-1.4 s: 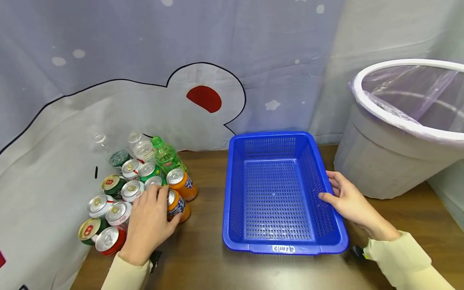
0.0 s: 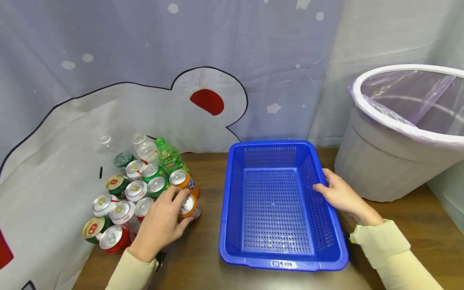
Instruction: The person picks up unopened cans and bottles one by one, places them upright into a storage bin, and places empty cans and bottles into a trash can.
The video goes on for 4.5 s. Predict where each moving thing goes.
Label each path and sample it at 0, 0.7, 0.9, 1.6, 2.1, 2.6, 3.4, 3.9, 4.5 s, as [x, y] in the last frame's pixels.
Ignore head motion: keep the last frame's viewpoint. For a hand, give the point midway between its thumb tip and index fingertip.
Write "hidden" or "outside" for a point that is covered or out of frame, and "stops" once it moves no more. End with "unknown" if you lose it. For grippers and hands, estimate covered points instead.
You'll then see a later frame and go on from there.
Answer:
orange soda can: [190, 207] [218, 168] [237, 162] [279, 167] [290, 167] stops
left hand: [191, 203] [221, 166] [239, 159] [282, 161] [292, 160] [295, 160] [292, 158] [277, 161] [229, 158]

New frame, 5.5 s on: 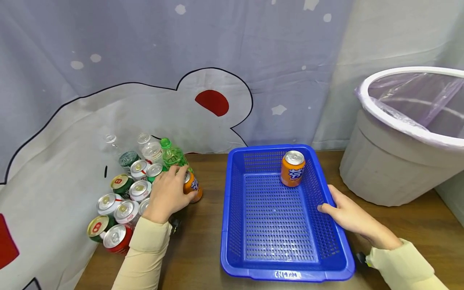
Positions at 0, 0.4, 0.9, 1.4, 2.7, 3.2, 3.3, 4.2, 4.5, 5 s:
orange soda can: [191, 186] [192, 186] [194, 187] [196, 187] [201, 187] [200, 183] [200, 180] [223, 161] [239, 162] [259, 163]
left hand: [193, 178] [190, 178] [193, 180] [199, 183] [203, 185] [203, 180] [203, 177] [227, 159] [242, 160] [261, 161]

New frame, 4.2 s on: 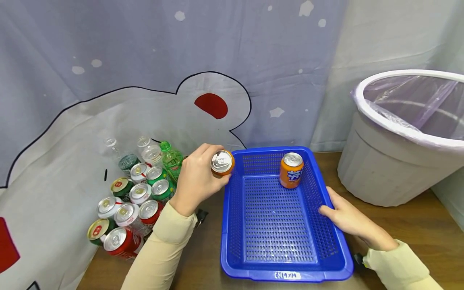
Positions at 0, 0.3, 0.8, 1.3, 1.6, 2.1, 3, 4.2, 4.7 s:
orange soda can: [223, 164] [238, 164] [258, 165] [270, 171] stops
left hand: [226, 162] [241, 163] [260, 163] [271, 165] [272, 165] [272, 165] [271, 165] [225, 169] [193, 174]

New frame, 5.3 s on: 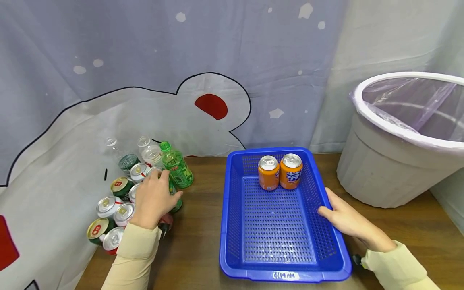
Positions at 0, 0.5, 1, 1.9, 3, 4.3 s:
green soda can: [174, 200] [172, 197] [174, 196] [188, 193] [197, 177] [239, 165]
left hand: [175, 182] [169, 188] [171, 187] [187, 186] [197, 173] [240, 163]

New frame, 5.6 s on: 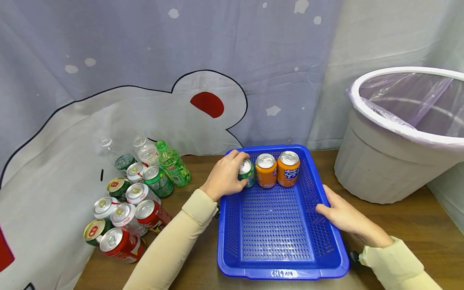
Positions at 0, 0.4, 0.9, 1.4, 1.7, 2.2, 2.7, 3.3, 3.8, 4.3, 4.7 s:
left hand: [247, 168] [248, 166] [249, 164] [249, 164] [248, 163] [241, 164] [227, 171] [189, 194] [167, 212] [158, 215] [156, 214]

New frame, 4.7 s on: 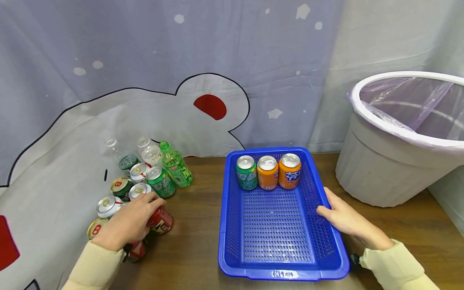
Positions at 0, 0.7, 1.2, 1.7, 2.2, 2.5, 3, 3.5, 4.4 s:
red soda can: [160, 219] [162, 220] [177, 210] [196, 192] [231, 183] [253, 185] [269, 191] [282, 200] [297, 194]
left hand: [159, 214] [164, 214] [177, 203] [194, 187] [226, 180] [250, 181] [271, 185] [284, 194] [301, 191]

